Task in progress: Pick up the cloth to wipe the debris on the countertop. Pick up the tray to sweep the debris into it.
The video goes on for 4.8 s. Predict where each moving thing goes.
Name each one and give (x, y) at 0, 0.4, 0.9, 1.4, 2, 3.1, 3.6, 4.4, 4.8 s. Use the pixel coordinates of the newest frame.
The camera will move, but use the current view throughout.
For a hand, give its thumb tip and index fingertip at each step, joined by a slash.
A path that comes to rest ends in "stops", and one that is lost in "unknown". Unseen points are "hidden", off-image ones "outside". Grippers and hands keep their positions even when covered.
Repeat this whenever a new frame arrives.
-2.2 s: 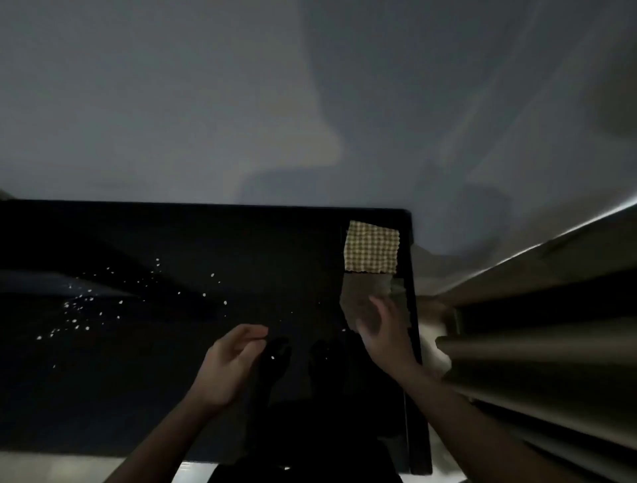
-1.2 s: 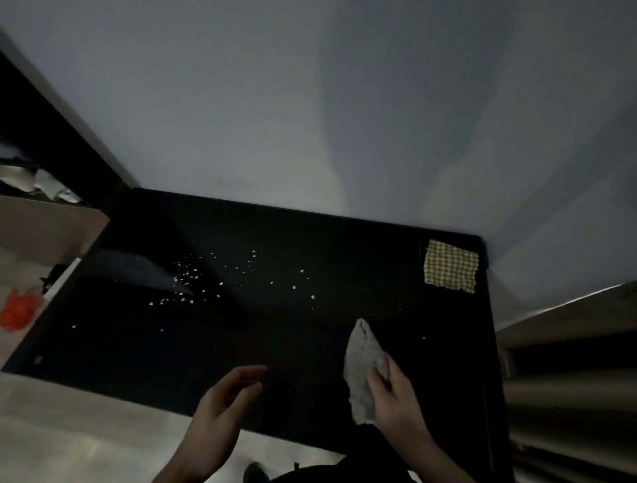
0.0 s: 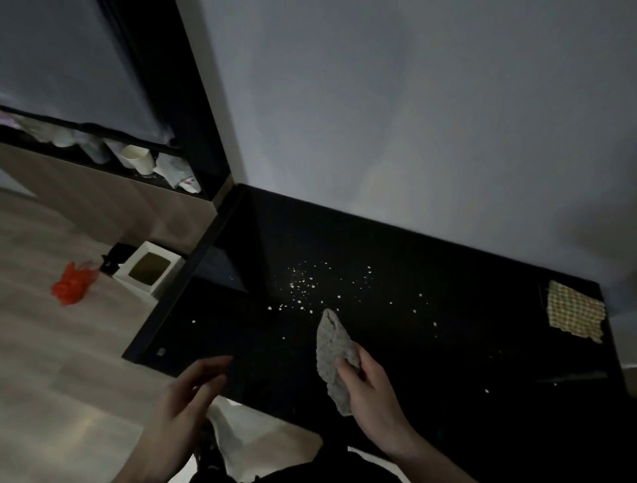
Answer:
grey wiping cloth: (335, 359) (246, 375) (214, 351) (177, 287) (209, 256) (210, 258) (229, 264) (179, 344) (118, 406)
black square tray-like bin: hidden (162, 305) (162, 305) (162, 305) (174, 304) (135, 324) (91, 380) (131, 422) (145, 421)
left hand: (222, 378)/(237, 361) (119, 366)/(135, 355) (93, 346)/(108, 337) (85, 298)/(95, 304) (155, 310)/(147, 308) (97, 332)/(99, 337) (40, 404)/(36, 410) (78, 437)/(73, 441) (101, 428)/(99, 430)
right hand: (337, 355)/(330, 339) (254, 376)/(250, 357) (221, 355)/(217, 340) (183, 290)/(184, 278) (199, 265)/(212, 247) (205, 265)/(209, 247) (235, 273)/(240, 257) (176, 361)/(173, 338) (129, 405)/(144, 379)

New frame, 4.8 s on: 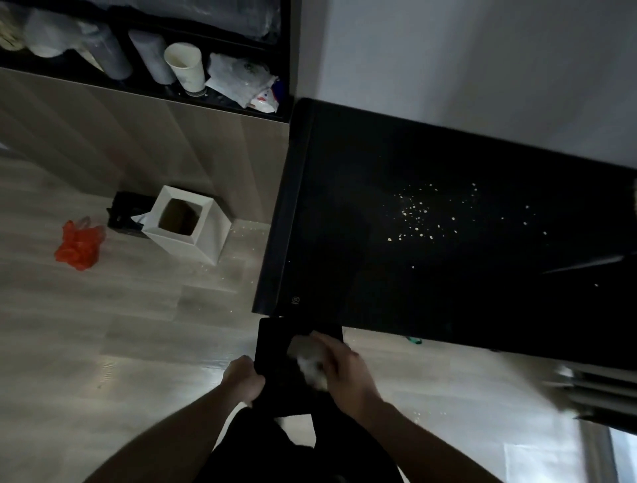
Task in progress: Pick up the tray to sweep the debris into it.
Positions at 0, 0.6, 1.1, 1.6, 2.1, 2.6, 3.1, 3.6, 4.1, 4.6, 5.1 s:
grey wiping cloth: (310, 359) (446, 238) (421, 263) (386, 329) (420, 212) (392, 285) (396, 281) (401, 212) (376, 328) (421, 245) (419, 177)
black square tray-like bin: (294, 367) (332, 364) (356, 364) (352, 368) (359, 367) (360, 367) (357, 368) (357, 367) (354, 373) (357, 366) (351, 361)
left hand: (255, 381)/(254, 383) (288, 382)/(287, 388) (321, 384)/(320, 392) (324, 388)/(317, 390) (325, 386)/(320, 391) (328, 389)/(323, 392) (323, 387)/(319, 390) (325, 384)/(324, 392) (326, 388)/(322, 391) (325, 386)/(324, 394) (322, 387)/(319, 397)
right hand: (320, 357)/(310, 329) (454, 250)/(453, 228) (417, 277)/(409, 254) (403, 333)/(384, 312) (427, 226)/(421, 205) (392, 307)/(377, 282) (414, 292)/(397, 271) (402, 230)/(395, 208) (383, 342)/(359, 320) (434, 257)/(423, 234) (422, 192)/(415, 171)

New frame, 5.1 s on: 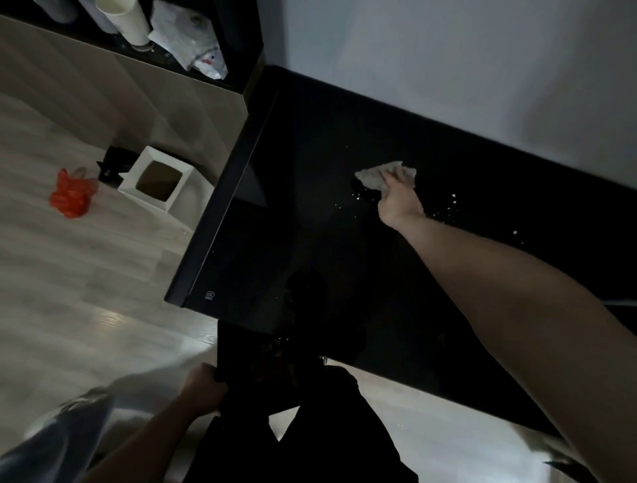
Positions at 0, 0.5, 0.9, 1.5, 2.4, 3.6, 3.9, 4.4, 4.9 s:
grey wiping cloth: (385, 177) (311, 271) (256, 351) (234, 235) (313, 241) (291, 298) (260, 376) (407, 275) (429, 223)
black square tray-like bin: (265, 368) (261, 369) (249, 376) (235, 367) (241, 373) (262, 378) (259, 390) (282, 387) (300, 387)
left hand: (224, 390)/(214, 401) (219, 388)/(207, 399) (213, 385)/(198, 399) (183, 393)/(180, 404) (187, 393)/(184, 402) (217, 396)/(209, 404) (222, 402)/(216, 411) (232, 407)/(227, 415) (254, 405)/(252, 413)
right hand: (384, 196)/(384, 170) (312, 296)/(301, 266) (273, 362)/(257, 333) (232, 248)/(224, 225) (328, 258)/(321, 231) (294, 315)/(277, 288) (284, 381)/(262, 356) (414, 283)/(416, 254) (429, 243)/(430, 215)

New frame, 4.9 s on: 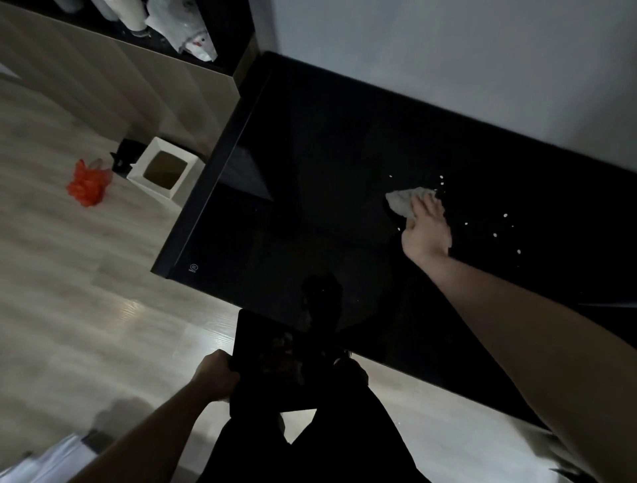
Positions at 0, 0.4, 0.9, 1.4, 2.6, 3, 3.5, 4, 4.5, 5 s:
grey wiping cloth: (413, 203) (335, 307) (360, 286) (447, 168) (313, 341) (495, 234) (481, 221) (358, 330) (412, 361) (602, 334)
black square tray-like bin: (279, 362) (283, 368) (289, 368) (294, 360) (284, 369) (296, 366) (308, 362) (321, 375) (335, 387) (362, 394)
left hand: (231, 377)/(228, 383) (236, 382)/(231, 390) (241, 384)/(234, 392) (249, 379)/(246, 387) (243, 380)/(237, 387) (249, 379)/(248, 389) (266, 378)/(267, 386) (285, 382)/(284, 391) (292, 395)/(296, 399) (315, 404)/(318, 410)
right hand: (413, 223)/(415, 196) (335, 326)/(323, 298) (373, 304)/(366, 268) (458, 181)/(462, 161) (328, 357)/(317, 323) (503, 254)/(509, 226) (476, 240)/(483, 209) (362, 346)/(344, 317) (427, 384)/(420, 345) (610, 360)/(621, 329)

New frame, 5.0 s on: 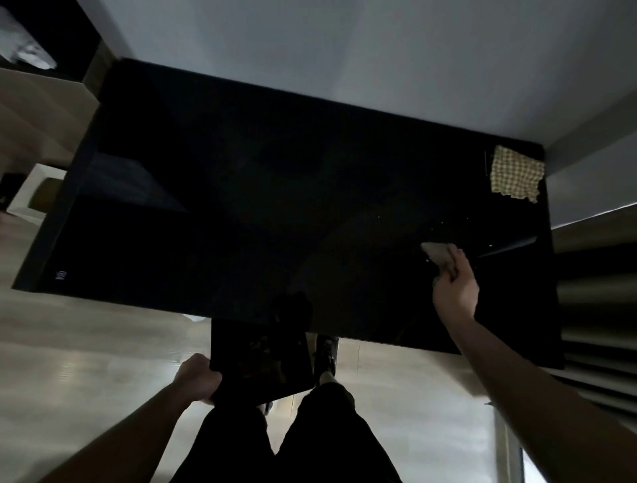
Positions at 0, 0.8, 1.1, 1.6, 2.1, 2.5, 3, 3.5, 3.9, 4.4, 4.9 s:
grey wiping cloth: (439, 255) (293, 340) (379, 242) (378, 223) (311, 353) (394, 319) (509, 238) (460, 275) (376, 370) (476, 228) (438, 226)
black square tray-like bin: (261, 362) (288, 369) (301, 362) (310, 363) (309, 377) (326, 375) (354, 374) (367, 377) (367, 382) (370, 376) (367, 373)
left hand: (210, 381)/(216, 387) (256, 378)/(254, 386) (260, 377)/(260, 385) (270, 381)/(270, 391) (272, 387)/(274, 394) (283, 390)/(285, 398) (313, 391)/(316, 401) (330, 396)/(332, 405) (333, 397)/(329, 405) (331, 394)/(333, 402) (333, 391)/(333, 398)
right hand: (447, 274)/(451, 247) (315, 343)/(294, 324) (392, 254)/(384, 228) (378, 241)/(373, 216) (334, 359)/(308, 339) (409, 337)/(400, 304) (517, 255)/(520, 231) (465, 298)/(460, 269) (398, 384)/(377, 352) (487, 243)/(485, 218) (439, 247)/(432, 223)

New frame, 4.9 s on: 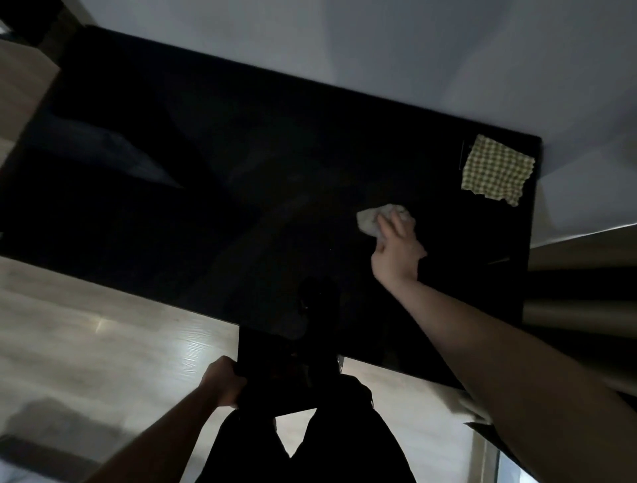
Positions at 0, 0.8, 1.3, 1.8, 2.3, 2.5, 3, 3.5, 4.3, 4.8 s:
grey wiping cloth: (385, 223) (405, 280) (424, 204) (297, 313) (388, 309) (401, 309) (182, 326) (272, 222) (71, 312) outside
black square tray-like bin: (285, 371) (283, 374) (287, 375) (284, 374) (258, 373) (241, 371) (180, 370) (153, 351) (84, 354) outside
left hand: (240, 384)/(242, 392) (234, 387)/(237, 396) (244, 401)/(248, 406) (236, 402)/(236, 404) (211, 391)/(208, 400) (190, 392)/(184, 399) (130, 390)/(123, 398) (100, 378)/(98, 388) (29, 387)/(10, 397) outside
right hand: (383, 247)/(380, 219) (420, 299)/(408, 267) (413, 222)/(424, 196) (304, 324)/(281, 306) (400, 329)/(390, 299) (391, 321)/(400, 296) (188, 334)/(170, 320) (278, 237)/(273, 213) (90, 314)/(64, 293) outside

